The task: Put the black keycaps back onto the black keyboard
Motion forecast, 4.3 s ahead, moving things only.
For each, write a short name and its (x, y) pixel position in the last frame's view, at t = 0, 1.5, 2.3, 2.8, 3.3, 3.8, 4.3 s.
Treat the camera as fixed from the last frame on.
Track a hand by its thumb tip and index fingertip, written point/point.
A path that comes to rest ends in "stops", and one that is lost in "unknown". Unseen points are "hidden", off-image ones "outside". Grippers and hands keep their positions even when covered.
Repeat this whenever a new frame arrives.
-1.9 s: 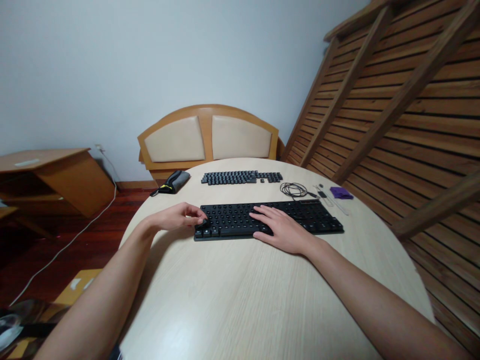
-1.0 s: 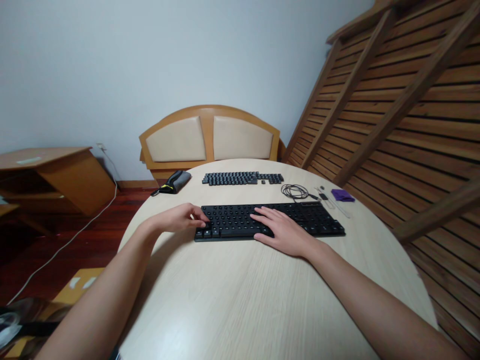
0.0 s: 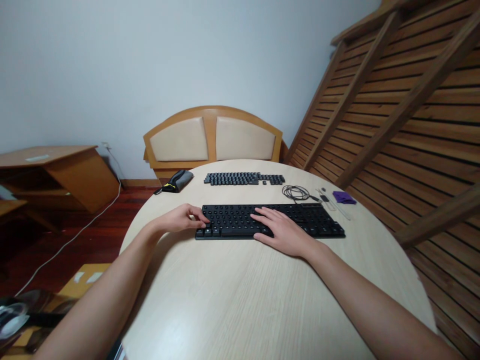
small black keycap: hidden (211, 182) (209, 193) (218, 212) (216, 218) (217, 221) (216, 224)
left hand: (206, 226)/(209, 226) (212, 187)/(212, 180) (208, 195)/(210, 194) (216, 212)/(217, 214) (216, 219)/(216, 220) (216, 222)/(217, 223) (217, 226)/(216, 225)
right hand: (255, 236)/(251, 216) (256, 236)/(251, 216) (244, 239)/(239, 211) (244, 238)/(243, 216) (252, 240)/(246, 215) unknown

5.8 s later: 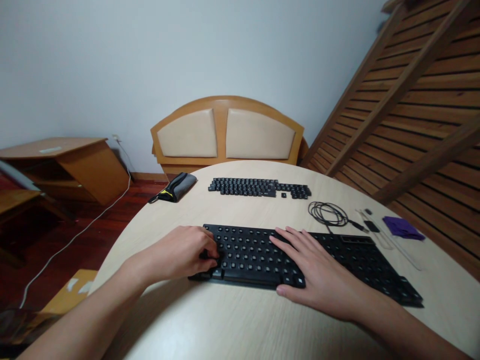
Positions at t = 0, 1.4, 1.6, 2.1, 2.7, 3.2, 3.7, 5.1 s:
left hand: (211, 263)/(209, 267) (216, 266)/(215, 263) (217, 267)/(215, 264) (216, 265)/(214, 262) (216, 264)/(214, 264) (214, 264)/(214, 262) (217, 268)/(213, 262) (217, 209)/(216, 207)

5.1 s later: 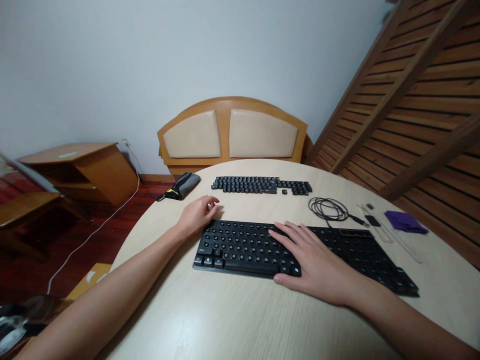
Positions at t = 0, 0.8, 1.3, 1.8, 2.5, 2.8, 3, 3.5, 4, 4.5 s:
small black keycap: hidden (219, 192) (214, 207) (226, 235) (225, 245) (226, 249) stops
left hand: (220, 206)/(218, 204) (219, 196)/(220, 195) (214, 208)/(217, 205) (224, 236)/(229, 233) (224, 249)/(231, 246) (224, 255)/(230, 250) (223, 256)/(228, 253) (225, 260)/(229, 255) (227, 259)/(231, 256) (218, 267)/(234, 229)

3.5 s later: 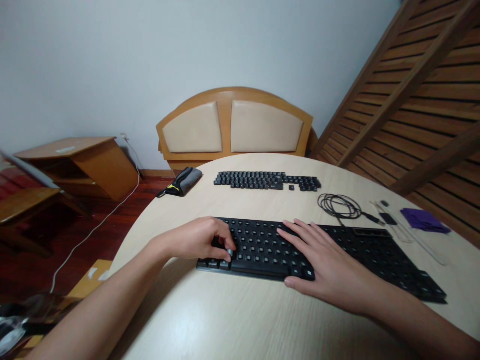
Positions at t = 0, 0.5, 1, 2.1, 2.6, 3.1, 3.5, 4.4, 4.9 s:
left hand: (232, 261)/(235, 256) (233, 260)/(237, 257) (224, 269)/(240, 228) (220, 272)/(240, 229) (222, 274)/(241, 232) (222, 273)/(240, 229) stops

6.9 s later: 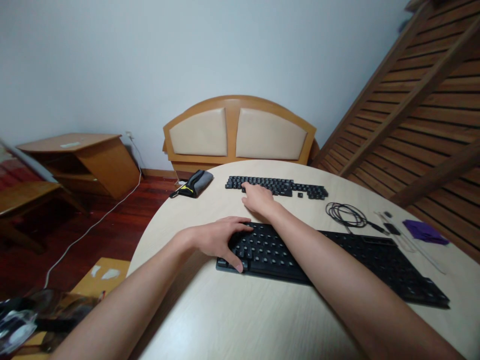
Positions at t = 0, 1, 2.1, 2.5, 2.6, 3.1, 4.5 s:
small black keycap: (244, 190) (246, 197) (261, 229) (261, 230) (261, 230) (261, 233) (257, 254)
left hand: (243, 275)/(255, 231) (241, 274)/(255, 232) (259, 234)/(258, 228) (259, 234)/(256, 229) (259, 234)/(256, 229) (262, 241)/(256, 234) (250, 258)/(261, 238)
right hand: (246, 197)/(244, 187) (249, 199)/(246, 197) (262, 221)/(263, 229) (264, 226)/(263, 231) (266, 229)/(264, 230) (264, 239)/(262, 234) (262, 254)/(255, 256)

